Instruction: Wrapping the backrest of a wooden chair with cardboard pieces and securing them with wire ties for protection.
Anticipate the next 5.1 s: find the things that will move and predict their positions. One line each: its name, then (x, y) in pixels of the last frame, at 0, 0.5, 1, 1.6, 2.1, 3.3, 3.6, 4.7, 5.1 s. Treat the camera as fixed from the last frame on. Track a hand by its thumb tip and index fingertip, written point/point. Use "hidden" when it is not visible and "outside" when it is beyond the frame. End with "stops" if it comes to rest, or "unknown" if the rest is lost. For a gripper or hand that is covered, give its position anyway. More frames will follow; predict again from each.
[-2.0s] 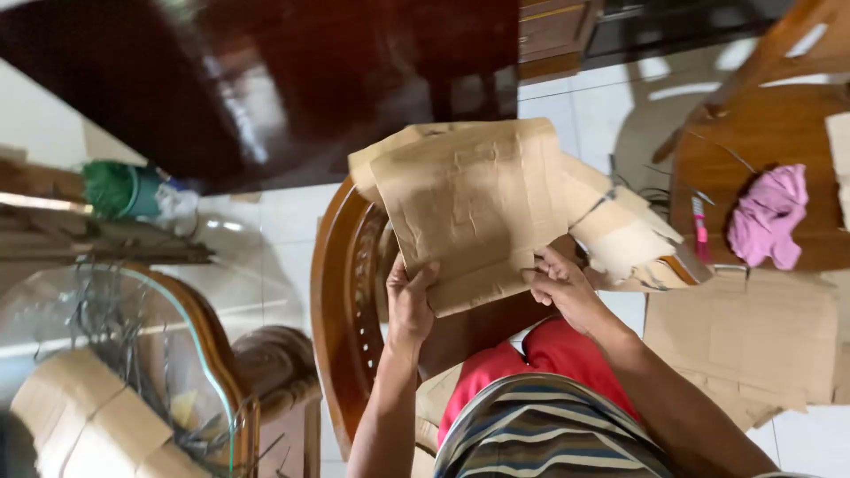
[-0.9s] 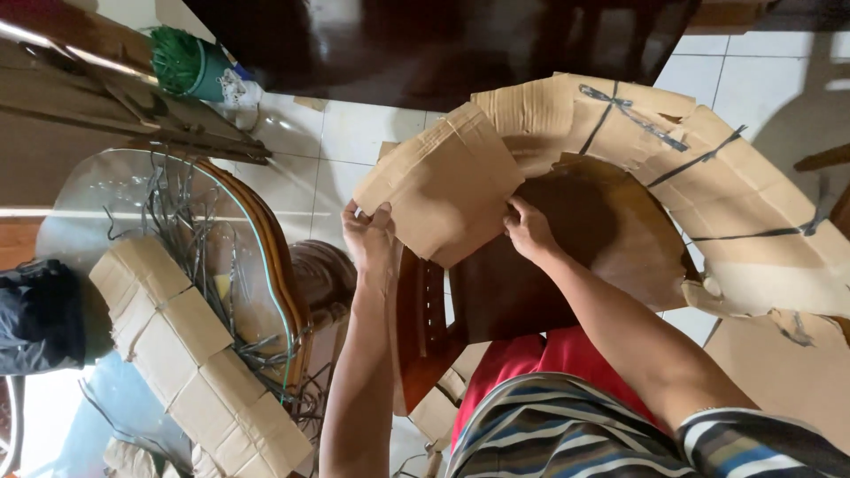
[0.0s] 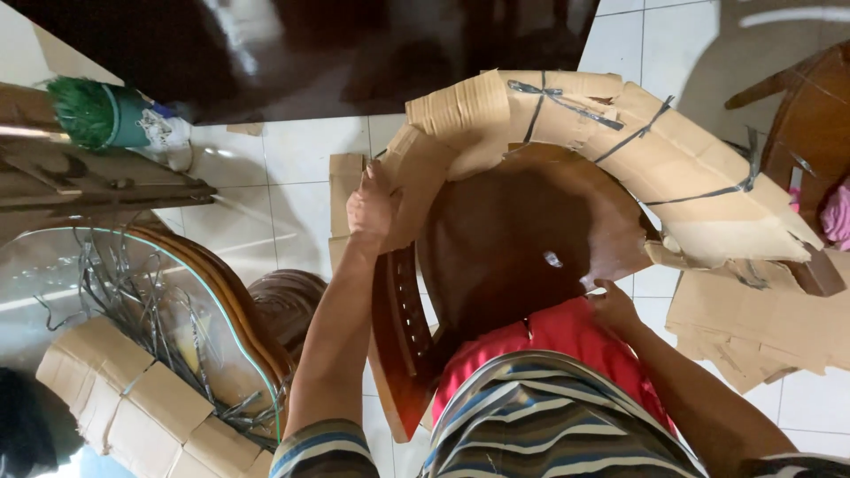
brown cardboard sheet: (412, 179) (414, 179) (410, 173) (412, 170) (415, 170) (423, 183) (424, 182) (417, 157) (412, 154)
left hand: (401, 193)/(373, 165) (408, 189)/(375, 168) (406, 188)/(371, 165) (405, 180)/(382, 172) (412, 170)/(383, 168) (428, 157)/(401, 145) (425, 163)/(402, 137) (403, 199)/(385, 139) (399, 185)/(386, 138)
right hand: (587, 293)/(595, 279) (560, 271)/(562, 259) (495, 158)/(506, 123) (484, 112)/(460, 69) (485, 109)/(458, 71) (464, 109)/(452, 93) (469, 115)/(450, 92) (473, 122)/(442, 90) (442, 143)/(433, 104)

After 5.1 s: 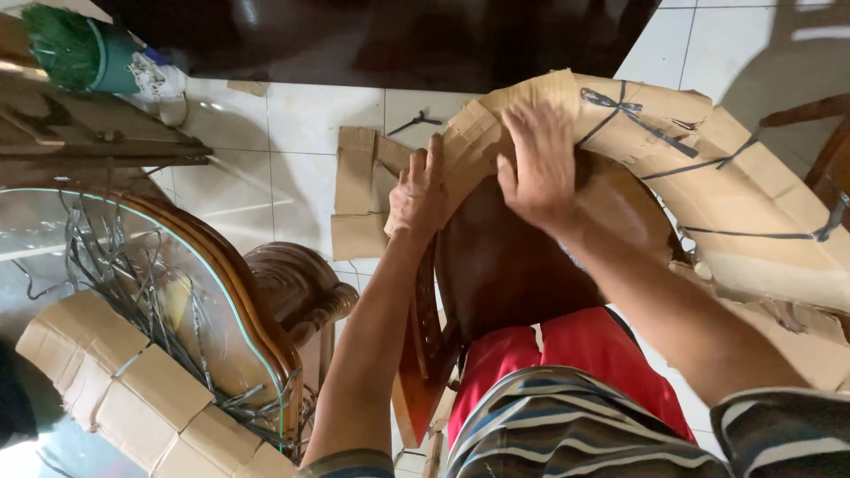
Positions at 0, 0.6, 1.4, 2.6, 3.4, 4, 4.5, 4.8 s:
brown cardboard sheet: (460, 157) (456, 153) (461, 155) (434, 195) stops
dark gray tie strip: hidden hidden hidden hidden (188, 331) (186, 307) (416, 386) (513, 338)
left hand: (441, 190)/(435, 137) (442, 189)/(431, 140) (453, 187)/(425, 147) (438, 365)/(409, 366) (209, 360)/(187, 353) (211, 342)/(205, 342) (405, 396)/(406, 390) (401, 382)/(404, 377)
right hand: (503, 154)/(502, 111) (469, 170)/(455, 180) (550, 271)/(550, 267) (611, 286)/(621, 269) (554, 323)/(553, 318) (467, 332)/(462, 316) (444, 324)/(435, 347) (754, 204)/(718, 220)

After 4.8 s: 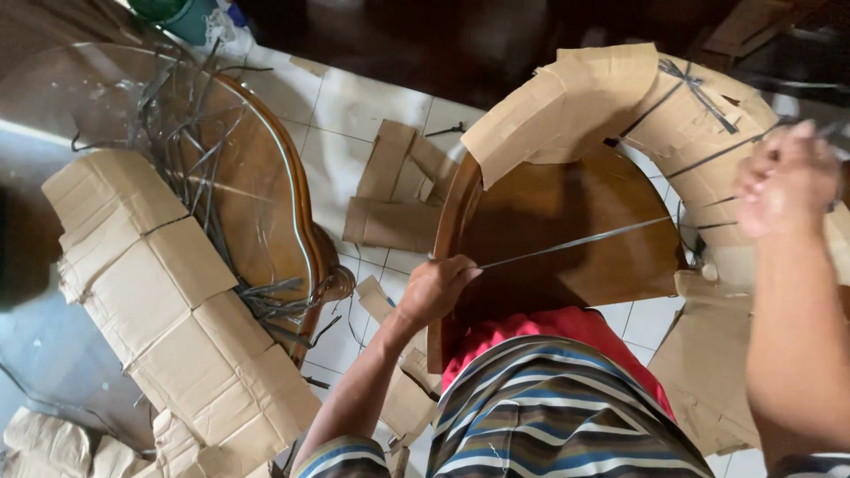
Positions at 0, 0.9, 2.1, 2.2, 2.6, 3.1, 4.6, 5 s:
brown cardboard sheet: (521, 126) (528, 112) (533, 108) (531, 106) (530, 106) (534, 104) (515, 121) (518, 123)
dark gray tie strip: (591, 239) (595, 224) (599, 239) (597, 242) (592, 206) hidden (538, 103) (573, 156)
left hand: (477, 270)/(476, 271) (525, 125)/(507, 98) (520, 128)/(507, 105) (519, 126)/(506, 103) (519, 128)/(505, 106) (521, 126)/(506, 107) (473, 147)/(476, 164) (497, 142)/(495, 159)
right hand: (808, 136)/(781, 145) (594, 221)/(595, 234) (561, 274)/(566, 265) (566, 276)/(565, 268) (547, 211)/(546, 213) (531, 173)/(526, 170) (523, 94)/(520, 100) (528, 96)/(521, 102)

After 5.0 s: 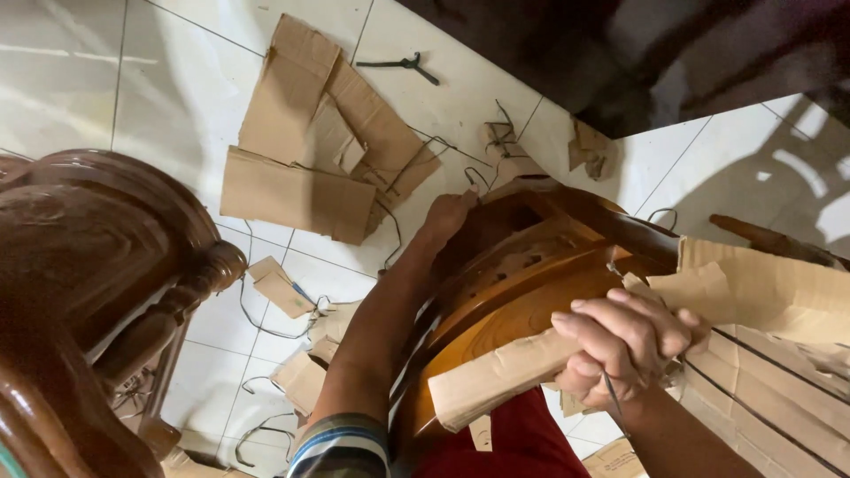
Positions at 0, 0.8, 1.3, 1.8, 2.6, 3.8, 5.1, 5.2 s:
brown cardboard sheet: (545, 356) (553, 353) (540, 349) (624, 412) (605, 439) (623, 459) stops
dark gray tie strip: (611, 392) (607, 397) (537, 117) (602, 305) hidden (625, 322) (631, 369) (632, 372)
left hand: (477, 188)/(468, 209) (513, 187)/(504, 194) (537, 171)/(538, 182) (597, 326)/(592, 320) (620, 381)/(592, 379) (607, 341)/(607, 342) (639, 369)/(611, 381) (643, 371)/(617, 388)
right hand: (592, 357)/(565, 319) (599, 363)/(565, 320) (573, 346)/(558, 303) (609, 372)/(609, 347) (638, 391)/(643, 400) (607, 389)/(654, 371) (631, 380)/(665, 371) (637, 377)/(663, 366)

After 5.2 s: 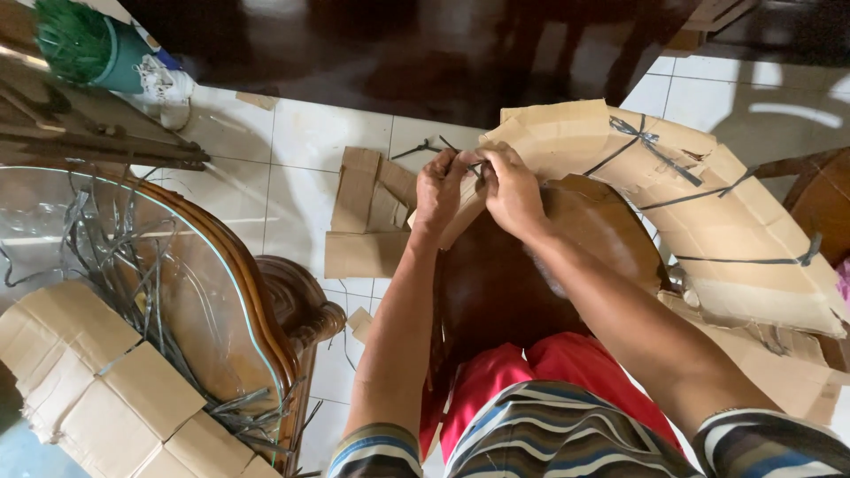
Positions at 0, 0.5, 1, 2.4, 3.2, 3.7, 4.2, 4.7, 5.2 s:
dark gray tie strip: (469, 162) (467, 165) (463, 164) (484, 171) (476, 163) (463, 159) (474, 163) (469, 158) (465, 154)
left hand: (467, 155)/(467, 172) (467, 156)/(469, 167) (455, 154)/(449, 142) (470, 172)/(473, 165) (454, 153)/(447, 162) (429, 147)/(439, 160) (428, 136)/(442, 148) (454, 116)/(466, 135) (444, 145)/(454, 147)
right hand: (484, 172)/(477, 152) (484, 180)/(483, 176) (481, 180)/(475, 176) (486, 161)/(481, 164) (493, 157)/(496, 183) (471, 112)/(476, 132) (487, 148)/(494, 173) (478, 155)/(474, 174) (476, 152)/(471, 168)

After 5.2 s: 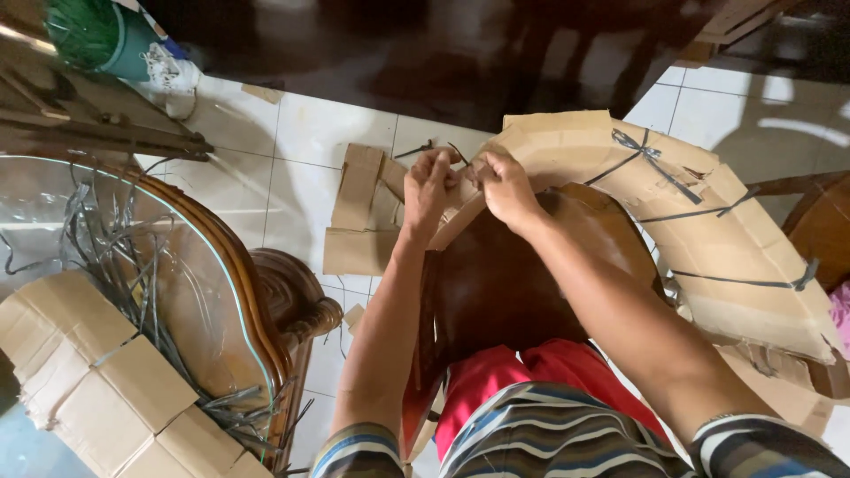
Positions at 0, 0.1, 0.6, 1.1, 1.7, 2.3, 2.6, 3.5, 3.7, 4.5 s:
dark gray tie strip: (466, 165) (467, 163) (467, 160) (467, 164) (480, 173) (475, 169) (485, 176) (478, 158) (481, 165) (465, 157)
left hand: (445, 156)/(455, 157) (453, 179)/(456, 164) (488, 188)/(465, 173) (484, 181)/(467, 170) (470, 158)/(470, 167) (463, 159)/(464, 161) (477, 167)/(479, 163) (477, 166)/(478, 163) (473, 162)/(476, 161) (463, 164)/(451, 144)
right hand: (477, 163)/(471, 179) (478, 157)/(471, 172) (475, 146)/(475, 162) (455, 129)/(456, 144) (461, 121)/(461, 135) (493, 180)/(492, 197) (518, 169)/(516, 187) (487, 148)/(483, 139) (494, 161)/(495, 162) (473, 163)/(474, 158)

